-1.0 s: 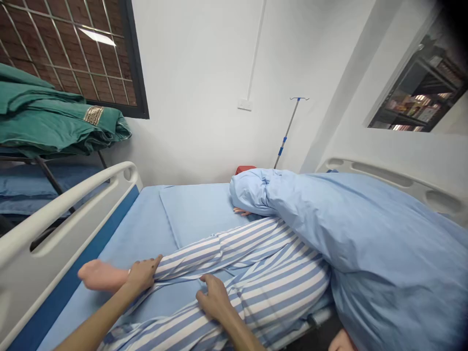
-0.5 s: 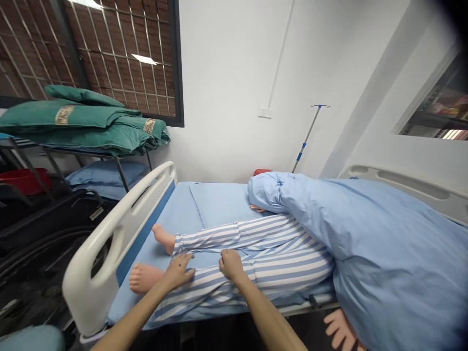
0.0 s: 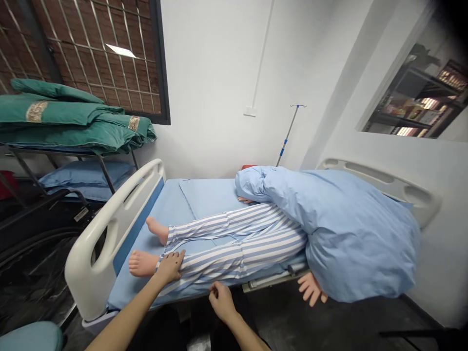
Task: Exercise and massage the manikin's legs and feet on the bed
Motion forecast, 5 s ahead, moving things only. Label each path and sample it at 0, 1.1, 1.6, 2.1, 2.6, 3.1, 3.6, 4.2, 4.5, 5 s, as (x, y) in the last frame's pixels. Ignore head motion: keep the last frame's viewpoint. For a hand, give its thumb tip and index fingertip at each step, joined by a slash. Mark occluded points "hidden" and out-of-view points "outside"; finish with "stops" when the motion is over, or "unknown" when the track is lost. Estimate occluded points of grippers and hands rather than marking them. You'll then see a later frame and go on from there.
manikin's left leg in striped pajamas: (219, 262) (226, 258) (237, 256) (261, 239) (268, 237) (248, 247) (236, 261) (243, 265) (249, 258) (266, 242)
left hand: (176, 274)/(184, 252) (175, 270)/(183, 262) (188, 279)/(192, 260) (219, 271)/(219, 253) (233, 271)/(232, 254) (199, 273)/(203, 252) (183, 281)/(191, 268) (187, 295)/(197, 273) (200, 292)/(205, 266) (228, 278)/(230, 264)
right hand: (215, 297)/(210, 294) (246, 269)/(242, 269) (265, 265)/(263, 262) (290, 249)/(288, 243) (295, 245)/(293, 236) (275, 260)/(277, 256) (261, 271)/(260, 265) (268, 274)/(269, 268) (281, 268)/(284, 266) (295, 253)/(295, 243)

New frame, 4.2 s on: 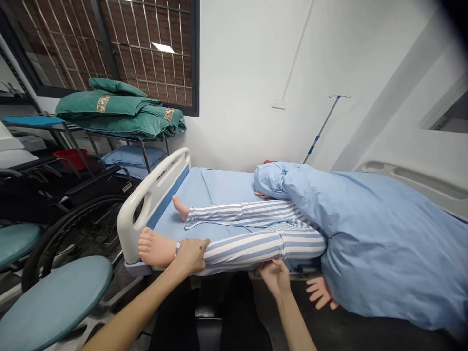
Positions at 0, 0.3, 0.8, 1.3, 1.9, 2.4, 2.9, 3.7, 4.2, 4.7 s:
manikin's left leg in striped pajamas: (249, 248) (256, 243) (275, 233) (283, 230) (265, 233) (258, 236) (250, 236) (258, 241) (269, 234) (267, 232)
left hand: (198, 259)/(208, 245) (208, 261)/(216, 242) (235, 257)/(238, 246) unknown
right hand: (273, 261)/(274, 256) (286, 258)/(289, 257) (303, 247)/(304, 238) (300, 245)/(301, 234) (292, 249)/(294, 247) (283, 250)/(284, 247) (271, 252)/(270, 247) (286, 253)/(286, 249) (288, 247)/(291, 245) (290, 245)/(292, 244)

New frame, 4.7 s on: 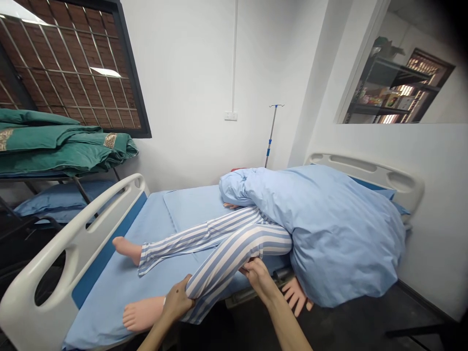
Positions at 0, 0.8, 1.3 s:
manikin's left leg in striped pajamas: (228, 253) (216, 264) (201, 255)
left hand: (189, 302)/(195, 280) (143, 300)/(161, 274) (144, 267)/(156, 252)
right hand: (247, 263)/(249, 261) (241, 270)/(242, 267) (227, 267)/(226, 266)

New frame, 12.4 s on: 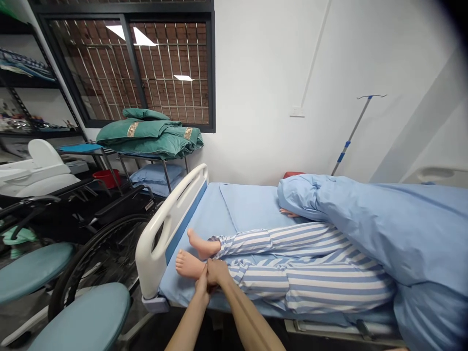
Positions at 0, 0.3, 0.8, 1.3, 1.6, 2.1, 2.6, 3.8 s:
left hand: (209, 262)/(213, 270) (209, 262)/(214, 274) (209, 272)/(205, 283) (196, 254)/(197, 251) (191, 236)/(193, 229) (197, 231)/(197, 234) (193, 230)/(191, 231) (196, 232)/(193, 230)
right hand: (209, 276)/(209, 266) (209, 277)/(210, 271) (207, 277)/(209, 267) (206, 264)/(204, 255) (204, 255)/(203, 244) stops

